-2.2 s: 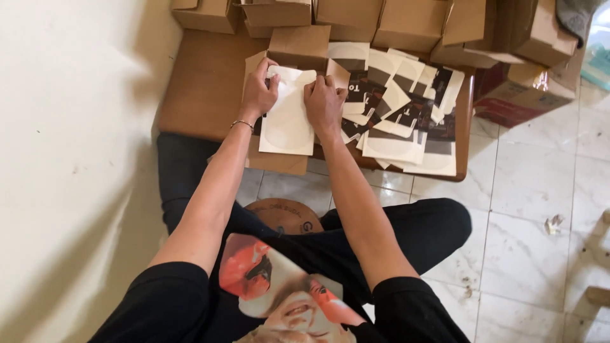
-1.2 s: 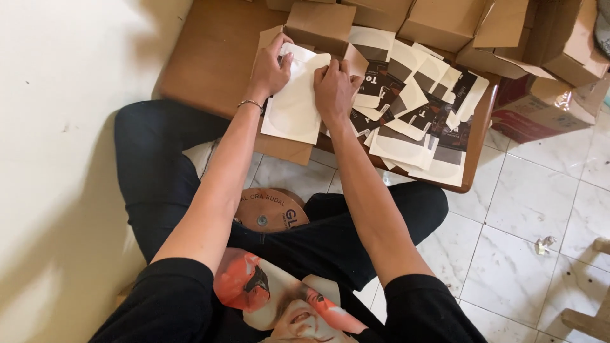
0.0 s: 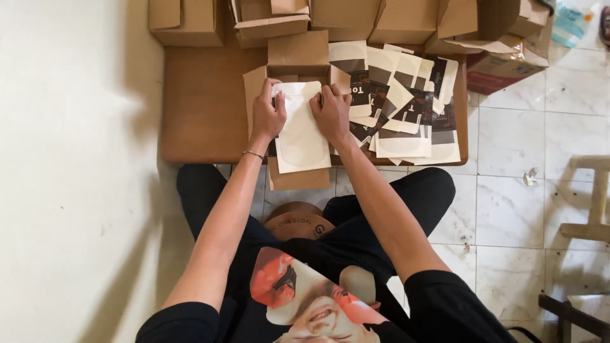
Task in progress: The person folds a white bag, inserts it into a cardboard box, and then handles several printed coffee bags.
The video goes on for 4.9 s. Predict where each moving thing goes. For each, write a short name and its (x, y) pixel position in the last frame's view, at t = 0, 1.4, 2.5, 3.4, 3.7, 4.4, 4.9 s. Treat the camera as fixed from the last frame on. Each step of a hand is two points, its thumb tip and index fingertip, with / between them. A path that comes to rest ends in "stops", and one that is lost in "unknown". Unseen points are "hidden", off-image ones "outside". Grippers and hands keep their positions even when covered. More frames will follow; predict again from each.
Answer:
right hand: (316, 96)/(321, 100) (317, 93)/(325, 94) (308, 89)/(322, 93) (300, 90)/(320, 93) (315, 90)/(322, 93) (305, 91)/(321, 92) (304, 90)/(322, 93)

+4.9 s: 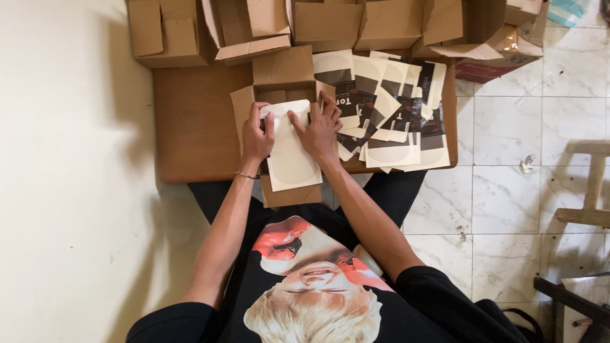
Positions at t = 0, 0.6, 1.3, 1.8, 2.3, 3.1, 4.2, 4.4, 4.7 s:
right hand: (291, 113)/(309, 113) (293, 113)/(308, 113) (291, 114)/(308, 114) (289, 113)/(309, 114) (295, 112)/(309, 111) (284, 118)/(298, 102) (295, 116)/(297, 107) stops

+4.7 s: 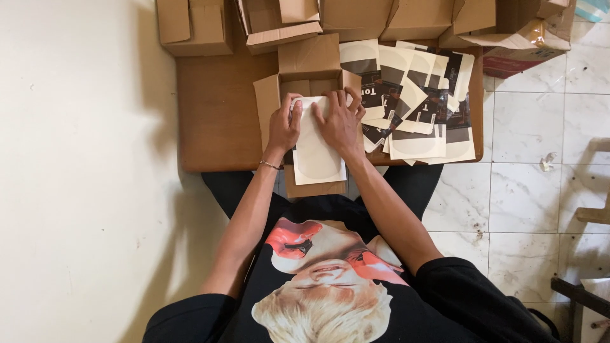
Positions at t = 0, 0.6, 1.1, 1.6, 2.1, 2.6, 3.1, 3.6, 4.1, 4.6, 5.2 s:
right hand: (314, 105)/(324, 97) (310, 109)/(324, 99) (306, 113)/(327, 99) (311, 113)/(322, 104) (310, 113)/(321, 102) (326, 110)/(329, 89) (335, 113)/(331, 92) stops

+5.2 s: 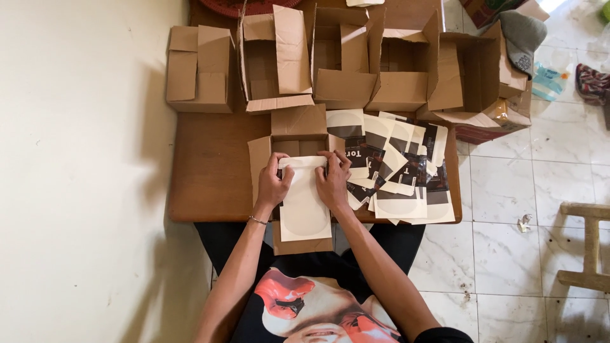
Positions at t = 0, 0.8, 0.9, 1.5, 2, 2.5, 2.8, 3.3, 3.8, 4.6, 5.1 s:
left hand: (290, 168)/(288, 161) (287, 169)/(288, 161) (288, 168)/(289, 160) (291, 167)/(289, 159) (295, 164)/(289, 160) (294, 162)/(296, 155) (295, 163)/(296, 153) (302, 164)/(295, 153) (298, 164)/(294, 154) stops

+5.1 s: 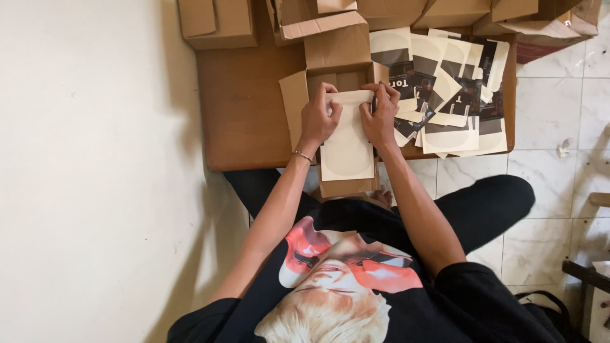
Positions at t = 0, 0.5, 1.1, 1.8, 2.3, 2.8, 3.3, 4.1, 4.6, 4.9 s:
left hand: (338, 103)/(335, 93) (337, 102)/(336, 94) (339, 106)/(339, 97) (348, 105)/(336, 96) (351, 106)/(336, 96) (355, 104)/(334, 97) (358, 103)/(336, 97) (355, 110)/(341, 102) (364, 103)/(338, 102) (369, 111)/(341, 104)
right hand: (368, 107)/(364, 91) (368, 106)/(366, 91) (369, 109)/(366, 95) (369, 110)/(367, 94) (370, 110)/(367, 95) (370, 109)/(366, 93) (368, 112)/(368, 90) (362, 114)/(368, 82) (360, 109)/(367, 114) (368, 116)/(371, 114)

